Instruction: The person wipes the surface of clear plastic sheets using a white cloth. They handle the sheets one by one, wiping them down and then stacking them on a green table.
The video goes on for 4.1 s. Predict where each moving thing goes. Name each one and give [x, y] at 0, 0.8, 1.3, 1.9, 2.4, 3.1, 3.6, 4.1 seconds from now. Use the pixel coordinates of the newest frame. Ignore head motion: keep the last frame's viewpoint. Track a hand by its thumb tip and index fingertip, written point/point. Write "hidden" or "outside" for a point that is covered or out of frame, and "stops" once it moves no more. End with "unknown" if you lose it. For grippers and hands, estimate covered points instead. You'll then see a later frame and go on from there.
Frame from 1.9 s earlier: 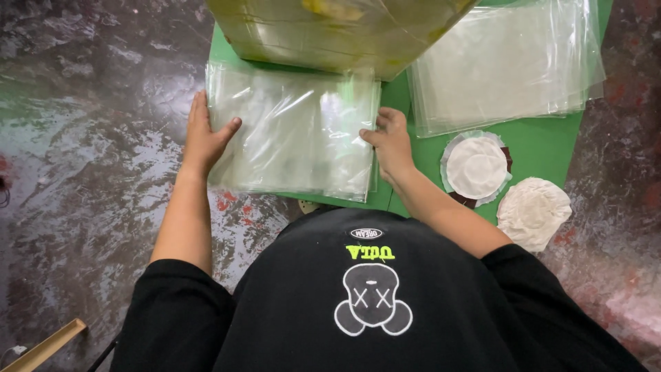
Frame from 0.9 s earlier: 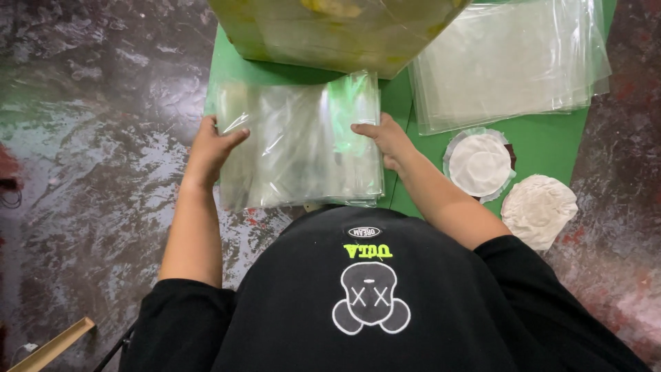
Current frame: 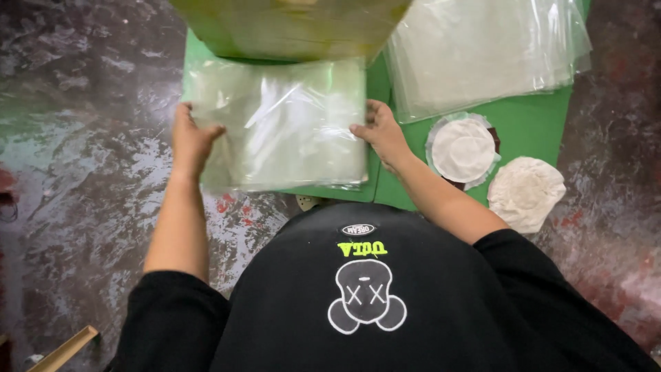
stack of shiny clear plastic sheets: [281, 126] [303, 111] stops
white cloth pad with gray and brown backing: [463, 150] [507, 117] [602, 142] outside [602, 92] outside outside [472, 143]
single clear plastic sheet: hidden hidden [420, 47] [448, 124] [449, 121] [463, 131] [435, 135] [432, 135]
left hand: [228, 131]/[200, 106] [391, 122]/[399, 90] [369, 109]/[368, 91] [411, 183]/[414, 171] [402, 201]/[421, 178] [422, 160]/[423, 163] [366, 122]/[360, 123] [394, 172]/[385, 161]
right hand: [353, 129]/[369, 103] [447, 131]/[452, 117] [567, 143]/[527, 137] [501, 156]/[522, 127] [514, 99]/[518, 83] [589, 88]/[607, 56] [507, 137]/[514, 118] [424, 160]/[410, 140]

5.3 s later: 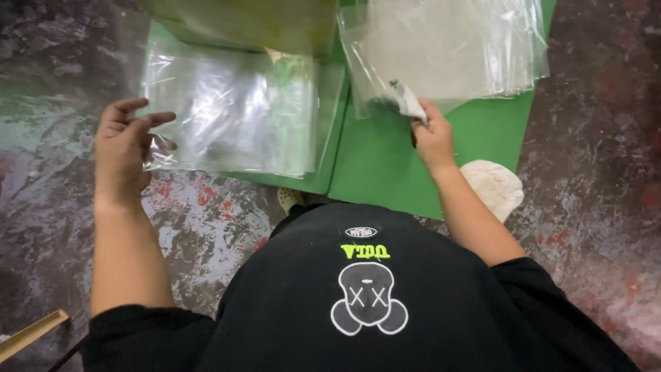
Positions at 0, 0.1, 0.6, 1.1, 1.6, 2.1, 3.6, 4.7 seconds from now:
white cloth pad with gray and brown backing: [409, 103] [397, 105] [398, 108] [392, 103] [406, 98] [481, 95] [363, 97] [600, 84]
single clear plastic sheet: [243, 124] [238, 126] [221, 108] [229, 113] [234, 111] hidden hidden hidden
single clear plastic sheet: hidden hidden hidden hidden hidden hidden [383, 101] [367, 104]
left hand: [149, 120]/[144, 103] [150, 120]/[146, 107] [138, 113]/[134, 100] [170, 132]/[164, 114] [206, 126]/[190, 91] [330, 146]/[345, 128] [343, 184]/[360, 172] [298, 92]/[306, 97]
right hand: [418, 122]/[415, 100] [405, 124]/[403, 104] [391, 132]/[389, 112] [386, 119]/[390, 105] [406, 117]/[415, 104] [494, 98]/[497, 95] [370, 113]/[359, 91] [628, 58]/outside

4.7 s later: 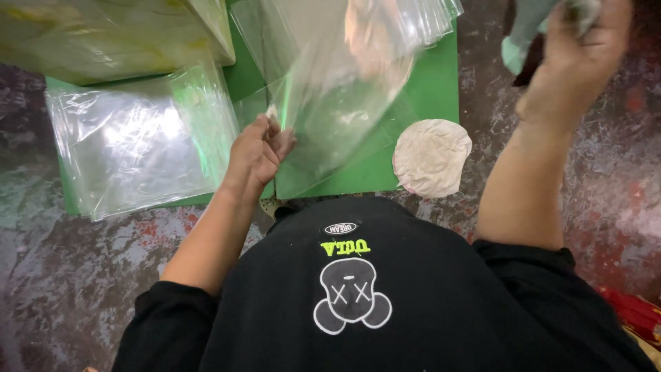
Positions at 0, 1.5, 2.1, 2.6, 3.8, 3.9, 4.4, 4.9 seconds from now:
stack of shiny clear plastic sheets: [143, 143] [143, 143] [143, 143] [149, 159] [133, 129] stops
white cloth pad with gray and brown backing: [542, 31] [412, 106] [412, 106] [412, 106] [405, 74] [394, 67] [320, 52] [390, 50]
single clear plastic sheet: [330, 109] [304, 134] [183, 149] [184, 152] hidden hidden hidden hidden
single clear plastic sheet: hidden hidden hidden hidden [325, 121] [322, 116] stops
left hand: [260, 117]/[270, 120] [268, 188]/[254, 175] [113, 179]/[95, 166] [128, 165]/[88, 156] [307, 195]/[312, 172] [312, 193]/[315, 168] [299, 188]/[310, 161] [299, 185]/[312, 165]
right hand: [559, 0]/outside [359, 101]/[350, 78] [263, 146]/[267, 135] [242, 148]/[271, 117] [403, 98]/[405, 72] [400, 72]/[393, 64] [328, 65]/[312, 52] [397, 67]/[387, 48]

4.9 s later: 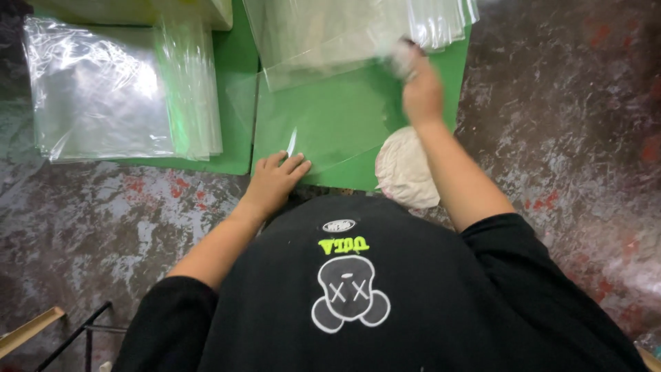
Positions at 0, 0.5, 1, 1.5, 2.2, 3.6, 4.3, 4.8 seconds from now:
stack of cloudy clear plastic sheets: [356, 26] [356, 26] [356, 26] [356, 26] [356, 26] [356, 26] outside outside
white cloth pad with gray and brown backing: [405, 59] [490, 85] [298, 161] [392, 68] [381, 98] [409, 87] [384, 79] [380, 33]
single clear plastic sheet: [325, 109] [342, 110] [357, 120] [330, 124] [148, 119] hidden hidden hidden
left hand: [290, 180]/[306, 162] [278, 128]/[281, 121] [278, 136]/[276, 131] [268, 136]/[269, 135] [23, 147]/outside [216, 111]/[215, 100] [253, 17]/outside [242, 16]/[215, 11]
right hand: [410, 76]/[404, 54] [464, 83]/[500, 55] [311, 175]/[284, 169] [413, 90]/[400, 69] [275, 121]/[270, 104] [357, 108]/[398, 71] [400, 83]/[405, 68] [398, 10]/outside

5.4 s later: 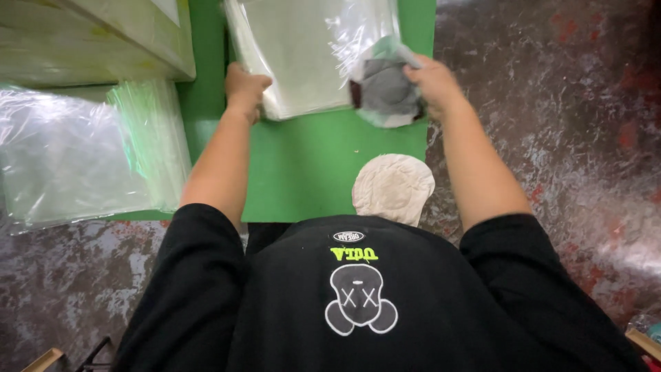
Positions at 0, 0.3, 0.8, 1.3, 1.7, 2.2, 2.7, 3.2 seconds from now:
stack of cloudy clear plastic sheets: [315, 54] [298, 78] [290, 143] [289, 149] [300, 145] [298, 150] stops
white cloth pad with gray and brown backing: [387, 83] [456, 120] [448, 169] [362, 145] [286, 123] [272, 119] [344, 102] [335, 99]
round wrinkled off-white cloth: [393, 189] [393, 189] [414, 154] hidden hidden hidden hidden hidden
left hand: [266, 81]/[248, 68] [242, 124]/[233, 109] [250, 180]/[237, 171] [243, 176]/[234, 163] [243, 174]/[243, 161] [248, 177]/[246, 163] [238, 165]/[218, 141] [237, 172]/[237, 157]
right hand: [409, 68]/[404, 50] [467, 112]/[461, 81] [436, 143]/[449, 125] unknown

